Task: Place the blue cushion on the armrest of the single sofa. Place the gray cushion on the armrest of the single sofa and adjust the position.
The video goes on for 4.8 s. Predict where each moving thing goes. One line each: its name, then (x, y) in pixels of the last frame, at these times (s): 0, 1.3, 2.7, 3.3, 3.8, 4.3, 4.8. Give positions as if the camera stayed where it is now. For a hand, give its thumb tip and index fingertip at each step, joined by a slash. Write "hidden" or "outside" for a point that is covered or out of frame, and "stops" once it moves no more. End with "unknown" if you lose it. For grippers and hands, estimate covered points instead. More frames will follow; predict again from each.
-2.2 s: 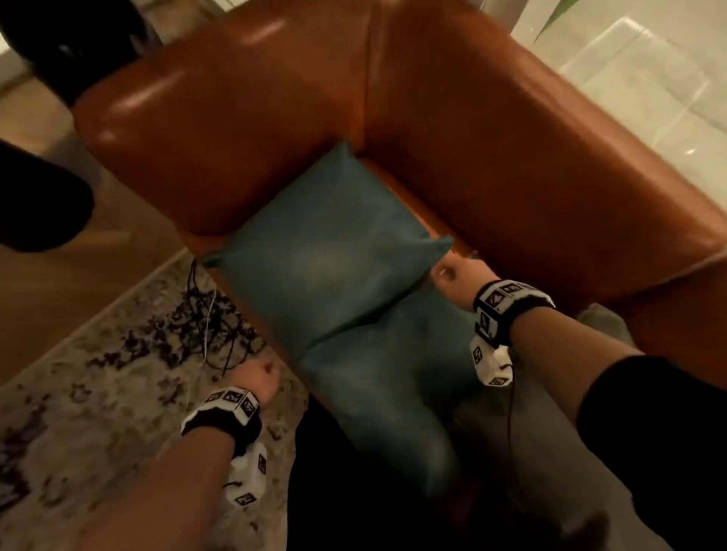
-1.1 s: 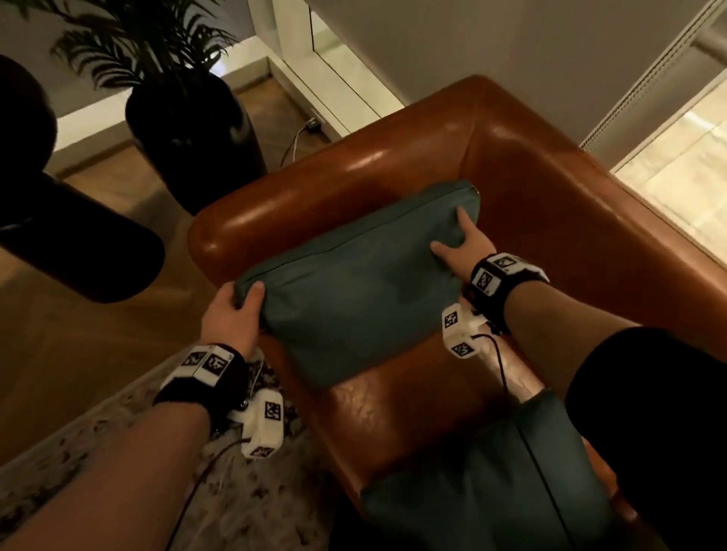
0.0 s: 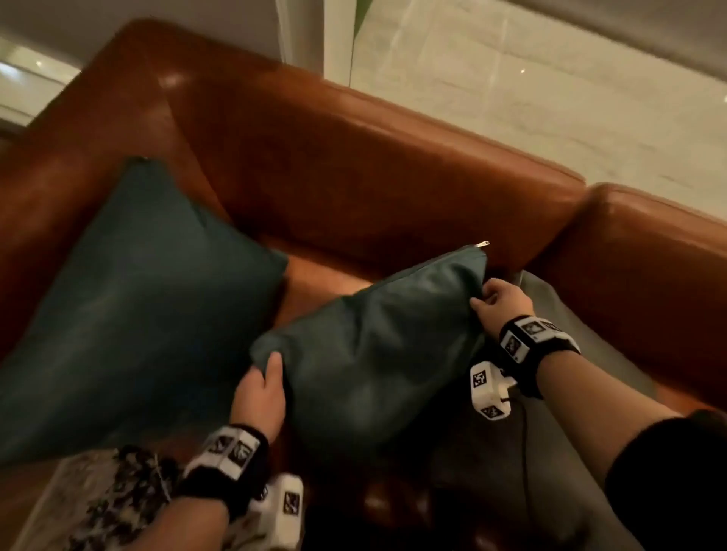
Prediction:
blue-green cushion: (375, 352) (356, 266) (356, 266) (356, 266) hidden hidden hidden
gray cushion: (545, 454) (577, 415) outside outside stops
gray cushion: hidden outside outside (691, 544) outside outside outside
left hand: (273, 355)/(273, 366) (481, 394)/(450, 373) outside/(725, 380) (660, 466)/(634, 436) outside outside outside
right hand: (473, 300)/(478, 300) (642, 406)/(697, 396) outside outside outside outside outside

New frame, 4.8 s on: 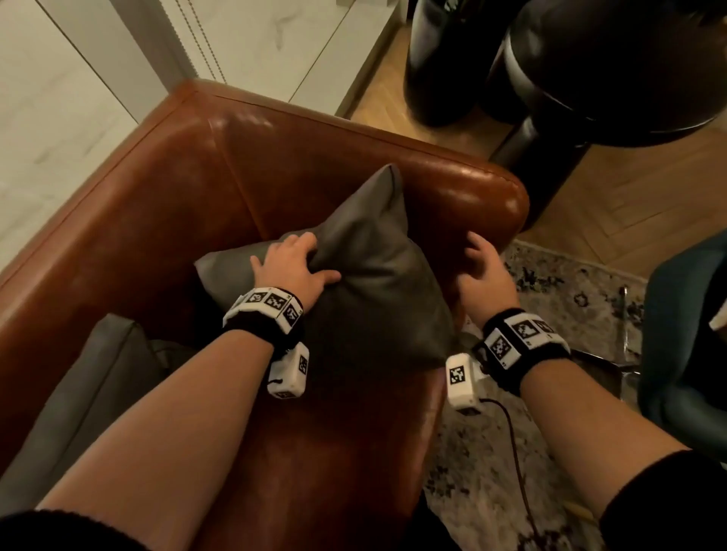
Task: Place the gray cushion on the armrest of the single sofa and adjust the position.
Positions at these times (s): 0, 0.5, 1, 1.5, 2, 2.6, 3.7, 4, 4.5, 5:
gray cushion: (358, 290) (353, 230) (324, 272) (340, 259) (364, 297) (359, 298) (355, 287) stops
left hand: (338, 269)/(317, 253) (266, 209)/(251, 224) (253, 218)/(257, 218) (261, 194)/(247, 200) (301, 230)/(299, 225) (259, 217)/(261, 228) (232, 226)/(230, 231) (226, 218)/(238, 228) (229, 219)/(239, 229) (233, 249)/(239, 243)
right hand: (459, 274)/(468, 235) (467, 248)/(507, 204) (362, 268)/(364, 227) (425, 243)/(423, 230) (430, 265)/(436, 251) (455, 271)/(455, 266) (476, 283)/(483, 274) (480, 276)/(478, 262) (487, 270)/(501, 266) (462, 299)/(464, 292)

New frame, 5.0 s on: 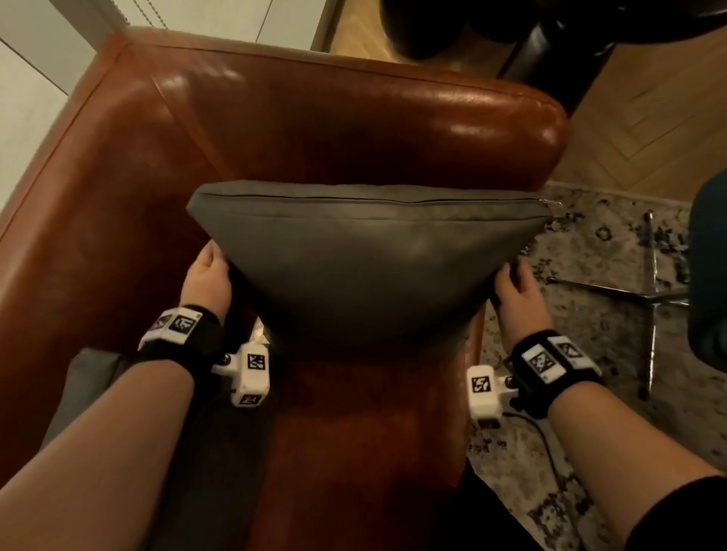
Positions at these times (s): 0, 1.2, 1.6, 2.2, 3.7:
gray cushion: (369, 264) (384, 253) (382, 263) (381, 265) (385, 268)
left hand: (218, 240)/(225, 231) (248, 236)/(244, 233) (255, 280)/(255, 275) (285, 315)/(279, 313) (358, 259)/(351, 240)
right hand: (501, 260)/(499, 249) (514, 277)/(532, 255) (488, 306)/(491, 293) (493, 324)/(495, 316) (411, 267)/(411, 225)

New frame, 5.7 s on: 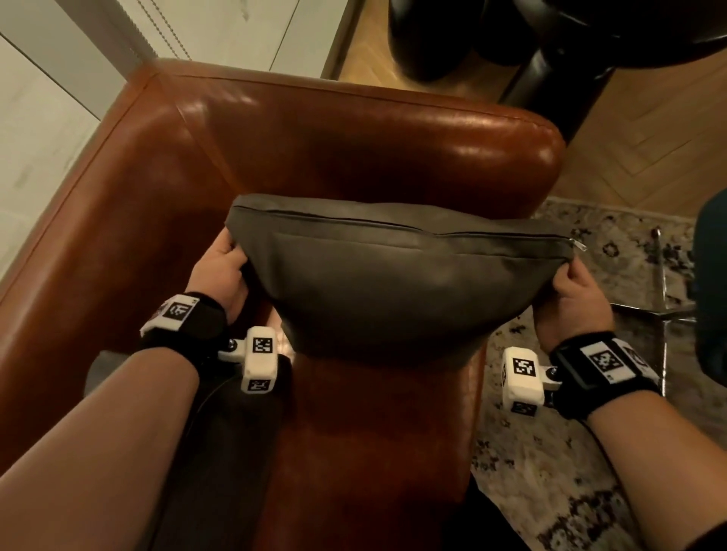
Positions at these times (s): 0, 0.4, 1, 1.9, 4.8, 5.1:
left hand: (255, 246)/(258, 213) (228, 254)/(234, 229) (219, 236)/(226, 217) (242, 234)/(245, 233) (285, 319)/(280, 309) (286, 312)/(286, 307)
right hand: (563, 259)/(544, 244) (561, 245)/(563, 232) (562, 254)/(573, 234) (535, 268)/(536, 258) (483, 346)/(487, 340) (489, 342)/(491, 332)

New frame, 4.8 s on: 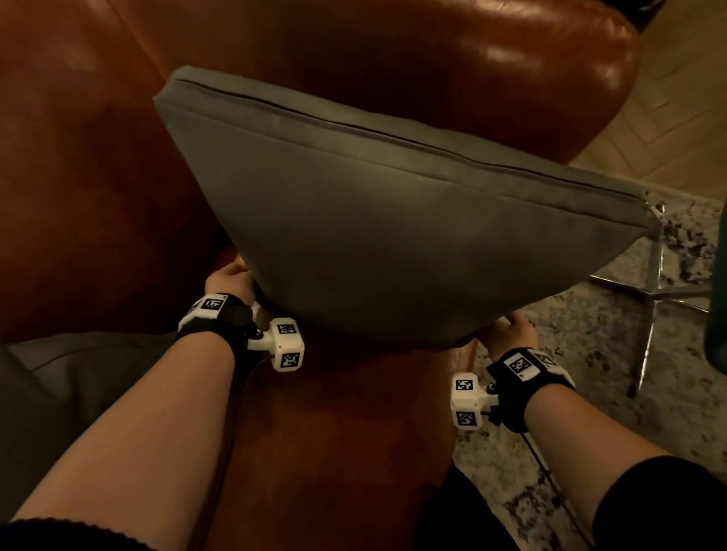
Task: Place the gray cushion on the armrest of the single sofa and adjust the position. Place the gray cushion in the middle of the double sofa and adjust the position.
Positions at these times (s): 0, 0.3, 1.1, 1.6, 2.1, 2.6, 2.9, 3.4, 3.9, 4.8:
gray cushion: (62, 392) (62, 392) (62, 392) (62, 392) (62, 392) (54, 480) (87, 469) (56, 525) outside (94, 476)
gray cushion: (386, 222) (383, 219) (398, 241) (375, 239) (356, 234) (217, 228) stops
left hand: (248, 278)/(243, 265) (250, 269)/(249, 262) (390, 142)/(392, 135) (220, 104)/(229, 91) (91, 79)/(73, 44) outside outside outside unknown
right hand: (486, 322)/(489, 315) (494, 318)/(497, 307) (496, 163)/(497, 155) (557, 176)/(540, 170) (521, 182)/(516, 134) outside outside outside (174, 389)/(169, 348) outside

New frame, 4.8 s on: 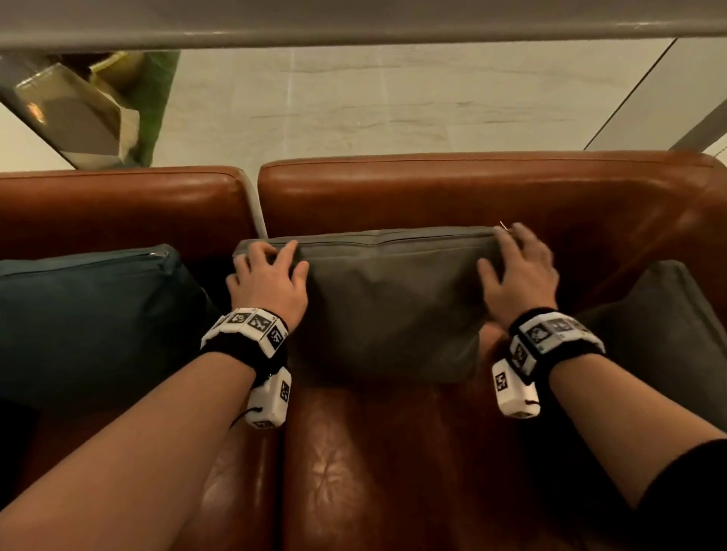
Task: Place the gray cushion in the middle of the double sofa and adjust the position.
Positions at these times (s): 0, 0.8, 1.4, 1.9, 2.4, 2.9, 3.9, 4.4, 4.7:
gray cushion: (386, 304) (393, 308) (394, 309) (401, 312) (393, 300) (399, 288) (391, 288) (383, 296) (385, 279)
left hand: (303, 262)/(293, 241) (390, 254)/(376, 231) (347, 233)/(339, 240) (406, 240)/(388, 243) (377, 302)/(381, 262) (420, 296)/(414, 253) (372, 287)/(363, 249) (355, 300)/(343, 256) (349, 368)/(339, 332)
right hand: (481, 262)/(499, 228) (428, 245)/(433, 225) (467, 226)/(470, 222) (470, 231)/(472, 227) (389, 309)/(390, 271) (454, 282)/(473, 245) (448, 327)/(478, 292) (430, 325)/(449, 283) (431, 361)/(459, 321)

